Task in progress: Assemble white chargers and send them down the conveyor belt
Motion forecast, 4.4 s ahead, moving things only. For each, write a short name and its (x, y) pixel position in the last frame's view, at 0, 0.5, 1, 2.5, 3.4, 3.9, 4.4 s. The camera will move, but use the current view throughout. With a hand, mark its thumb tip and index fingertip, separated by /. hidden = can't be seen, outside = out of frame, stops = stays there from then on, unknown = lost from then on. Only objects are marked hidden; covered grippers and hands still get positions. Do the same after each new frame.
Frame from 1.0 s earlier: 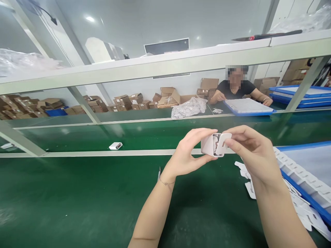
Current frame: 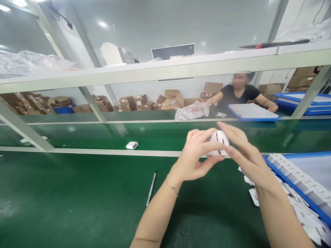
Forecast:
white USB charger: (217, 143) (222, 147) (225, 151) (222, 147) (231, 151) (232, 141) (227, 140)
white charger end cap: (223, 143) (231, 149) (233, 152) (227, 148) (234, 154) (235, 146) (229, 148)
left hand: (225, 157)/(226, 149) (223, 157)/(230, 158) (230, 160)/(239, 161) (229, 160)/(235, 158) (233, 159)/(238, 162) (243, 164)/(223, 129) (233, 153)/(224, 127)
right hand: (223, 147)/(220, 125) (229, 143)/(225, 132) (231, 143)/(227, 140) (237, 150)/(225, 124) (236, 139)/(221, 133) (241, 136)/(228, 132) (234, 141)/(227, 128)

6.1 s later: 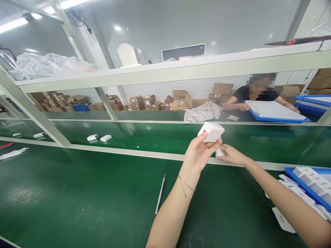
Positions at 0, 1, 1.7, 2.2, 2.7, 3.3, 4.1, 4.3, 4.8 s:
white USB charger: (211, 132) hidden outside outside outside hidden hidden hidden hidden
white USB charger: hidden (249, 190) (249, 190) (227, 171) (247, 177) (245, 177) (237, 175) (236, 174) (241, 178)
white charger end cap: hidden hidden hidden hidden (258, 171) (257, 184) (274, 157) (272, 160) (258, 174)
left hand: (208, 130)/(213, 128) (254, 188)/(253, 162) (232, 168)/(228, 151) (232, 181)/(228, 169) (252, 189)/(249, 163) (241, 181)/(258, 161) (254, 189)/(246, 173) (253, 187)/(245, 173) (254, 195)/(242, 165)

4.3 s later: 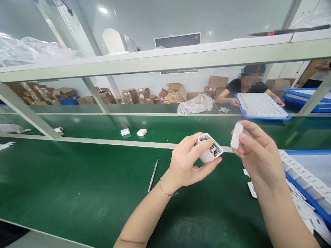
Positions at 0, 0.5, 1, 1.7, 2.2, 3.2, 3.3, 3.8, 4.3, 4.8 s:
white USB charger: (209, 149) (214, 153) (216, 151) (216, 152) (220, 160) (220, 143) (218, 143) (218, 146) (207, 137) (211, 136)
white charger end cap: (237, 136) (226, 147) (220, 150) (220, 152) (226, 162) (224, 151) (223, 152) (222, 154) (208, 140) (211, 139)
left hand: (221, 157)/(215, 146) (224, 166)/(214, 141) (225, 166)/(221, 154) (222, 165)/(223, 160) (226, 164)/(235, 151) (228, 155)/(219, 133) (227, 155)/(217, 132) (224, 155)/(218, 136) (209, 139)/(215, 135) (213, 141)/(210, 133)
right hand: (236, 133)/(237, 123) (226, 146)/(226, 139) (220, 156)/(217, 140) (223, 159)/(217, 141) (223, 148)/(210, 136) (228, 142)/(219, 136) (227, 143)/(218, 138) (226, 145)/(217, 139) (208, 148)/(207, 125) (212, 143)/(206, 127)

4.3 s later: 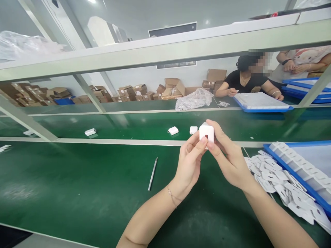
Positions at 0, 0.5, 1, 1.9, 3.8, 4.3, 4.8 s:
white USB charger: (206, 134) (210, 132) (210, 137) (199, 149) (193, 144) (232, 171) (223, 180)
white charger end cap: (207, 136) (210, 135) (213, 144) hidden hidden hidden (225, 184)
white USB charger: (173, 130) (173, 130) (173, 130) hidden hidden (210, 165) (210, 165)
left hand: (208, 136)/(215, 131) (212, 138)/(209, 128) (215, 147)/(206, 123) (186, 148)/(204, 129) (214, 162)/(200, 135) (249, 194)/(232, 140) (225, 189)/(216, 169)
right hand: (208, 145)/(206, 121) (211, 140)/(205, 122) (219, 143)/(202, 127) (205, 168)/(201, 139) unknown

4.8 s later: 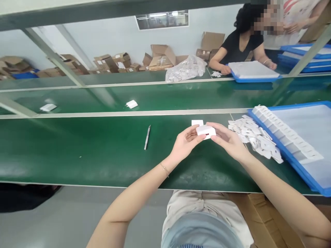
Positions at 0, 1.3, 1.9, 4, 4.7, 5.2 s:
white USB charger: (206, 132) (198, 136) (197, 139) hidden hidden (330, 163)
white charger end cap: (207, 134) (202, 145) (199, 142) hidden hidden hidden
white USB charger: (132, 104) (132, 104) (132, 104) (132, 104) (196, 98) (209, 137)
left hand: (207, 136)/(202, 126) (200, 145)/(197, 132) (199, 141)/(200, 135) (201, 133)/(198, 127) (196, 119)/(188, 107) (221, 143)/(217, 132)
right hand: (210, 136)/(205, 125) (203, 142)/(198, 141) (202, 139)/(195, 137) unknown

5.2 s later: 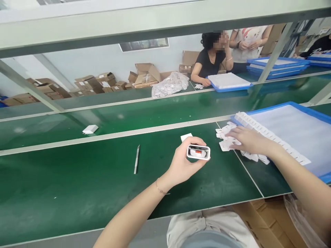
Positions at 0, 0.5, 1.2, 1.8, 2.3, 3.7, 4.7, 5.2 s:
white USB charger: (198, 152) (197, 168) (191, 166) (191, 174) (187, 174) (192, 177) (197, 181) (196, 187)
white charger end cap: hidden (230, 138) (209, 152) (193, 171) (189, 172) (195, 176) (199, 181) (199, 188)
left hand: (210, 157)/(204, 147) (205, 168)/(204, 160) (196, 170)/(195, 161) (203, 184)/(200, 170) (202, 179)/(198, 167) (203, 182)/(199, 172) (202, 188)/(196, 192) (192, 193)/(203, 180)
right hand: (226, 145)/(222, 137) (231, 139)/(226, 140) (216, 152)/(211, 152) (207, 173)/(192, 171) (205, 176)/(191, 173) (204, 175)/(191, 175) (199, 175)/(191, 169) (198, 181)/(191, 176)

